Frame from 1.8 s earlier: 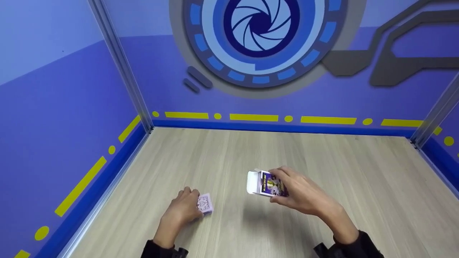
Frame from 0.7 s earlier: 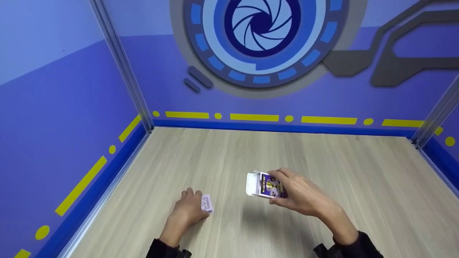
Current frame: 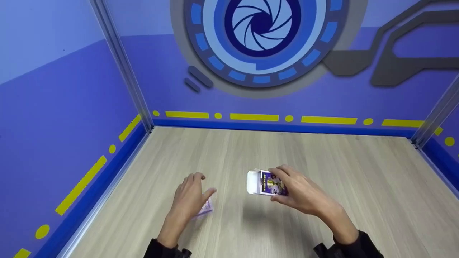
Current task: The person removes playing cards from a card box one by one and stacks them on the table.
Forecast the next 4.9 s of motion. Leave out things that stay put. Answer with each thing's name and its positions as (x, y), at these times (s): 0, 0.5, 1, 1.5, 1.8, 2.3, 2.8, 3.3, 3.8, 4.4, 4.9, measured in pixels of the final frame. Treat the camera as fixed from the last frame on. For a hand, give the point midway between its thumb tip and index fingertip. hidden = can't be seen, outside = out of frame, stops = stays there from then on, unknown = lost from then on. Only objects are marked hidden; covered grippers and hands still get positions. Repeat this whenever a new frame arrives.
purple card box: (271, 183) (269, 185) (261, 193) (258, 196) (257, 196) (257, 197) (263, 190) (260, 193) (264, 189) (276, 177) (275, 178)
pink-backed playing card: hidden hidden hidden hidden hidden (242, 197) (238, 191) (236, 193) (229, 191) (193, 187) (193, 196)
left hand: (213, 187) (241, 189) (245, 193) (247, 195) (246, 195) (245, 194) (237, 187) (244, 197) (231, 194) (199, 190) (198, 200)
right hand: (272, 187) (270, 189) (261, 197) (259, 200) (258, 201) (258, 201) (261, 194) (260, 197) (264, 193) (278, 181) (277, 182)

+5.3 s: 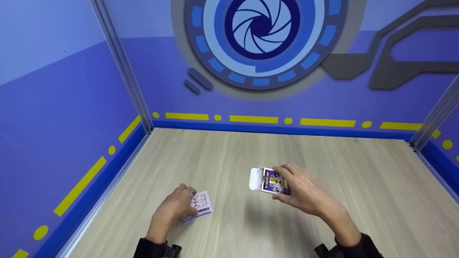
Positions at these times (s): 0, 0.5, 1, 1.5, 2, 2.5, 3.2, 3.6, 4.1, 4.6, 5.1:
purple card box: (273, 181) (272, 182) (271, 183) (271, 183) (267, 188) (258, 196) (254, 200) (257, 198) (260, 194) (260, 195) (262, 191)
pink-backed playing card: hidden hidden hidden hidden hidden hidden hidden (240, 199) (235, 196) (234, 196) (225, 188)
left hand: (199, 206) (201, 208) (209, 207) (211, 204) (235, 190) (242, 195) (243, 197) (241, 194) (241, 197) (243, 203) (229, 194)
right hand: (275, 185) (274, 187) (273, 187) (273, 188) (267, 191) (259, 199) (255, 204) (257, 202) (259, 199) (259, 199) (262, 195)

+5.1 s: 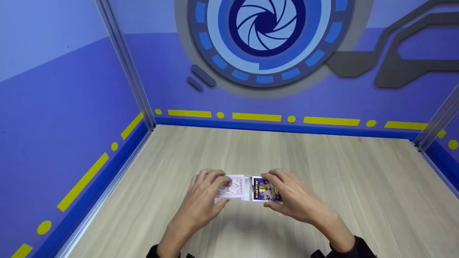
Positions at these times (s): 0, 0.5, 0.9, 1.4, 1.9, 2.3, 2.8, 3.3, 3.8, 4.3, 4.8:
purple card box: (265, 189) (271, 181) (272, 179) (272, 180) (271, 182) (270, 182) (270, 183) (271, 183) (271, 183) (264, 189) (259, 196)
pink-backed playing card: (227, 186) (200, 177) (197, 188) (200, 196) (202, 200) (201, 203) stops
left hand: (232, 192) (201, 183) (199, 191) (203, 200) (203, 205) (204, 207) (200, 209) (203, 207) (224, 181) (248, 192) (248, 194)
right hand: (265, 193) (272, 186) stops

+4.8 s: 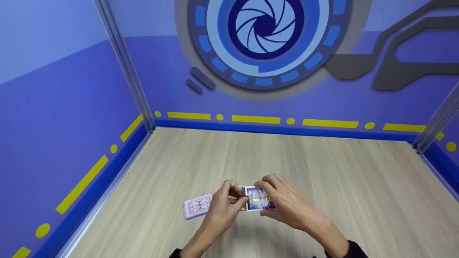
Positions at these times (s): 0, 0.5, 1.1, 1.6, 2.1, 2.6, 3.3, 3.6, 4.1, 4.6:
purple card box: (258, 199) (256, 201) (261, 194) (261, 195) (265, 191) (276, 180) stops
pink-backed playing card: hidden hidden (240, 194) (238, 196) (235, 193) (205, 182) (196, 193) (199, 198) (201, 202) (202, 203)
left hand: (247, 197) (245, 199) (239, 190) (245, 200) (237, 195) (207, 185) (199, 197) (202, 201) (202, 207) (205, 208)
right hand: (260, 202) (258, 205) (260, 199) (260, 200) (264, 195) (277, 184) (283, 181) stops

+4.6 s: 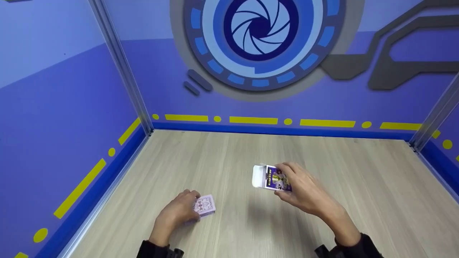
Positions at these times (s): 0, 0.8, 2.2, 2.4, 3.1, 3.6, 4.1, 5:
purple card box: (275, 179) (275, 179) (261, 194) (257, 197) (257, 197) (261, 192) (260, 195) (277, 178)
pink-backed playing card: hidden hidden hidden hidden (242, 200) (236, 195) (234, 198) (200, 188)
left hand: (203, 210) (201, 210) (244, 197) (245, 198) (242, 196) (235, 192) (242, 206) (204, 190)
right hand: (278, 182) (278, 183) (261, 198) (258, 201) (258, 201) (261, 196) (259, 199) (279, 182)

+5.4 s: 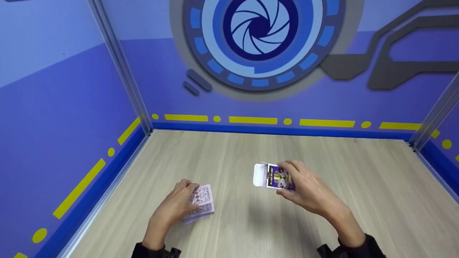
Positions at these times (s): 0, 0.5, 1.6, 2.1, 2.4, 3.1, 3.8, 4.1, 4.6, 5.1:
purple card box: (278, 177) (276, 179) (275, 180) (275, 180) (275, 180) (261, 195) (257, 200) (259, 197) (264, 191) (263, 193)
pink-backed playing card: (197, 196) (199, 202) (202, 205) (201, 205) (197, 206) stops
left hand: (203, 199) (202, 206) (208, 209) (208, 209) (208, 196) (244, 197) (245, 199) (242, 196) (237, 196) (242, 204)
right hand: (280, 181) (278, 182) (277, 183) (277, 184) (276, 184) (262, 198) (258, 203) (260, 201) (264, 195) (263, 196)

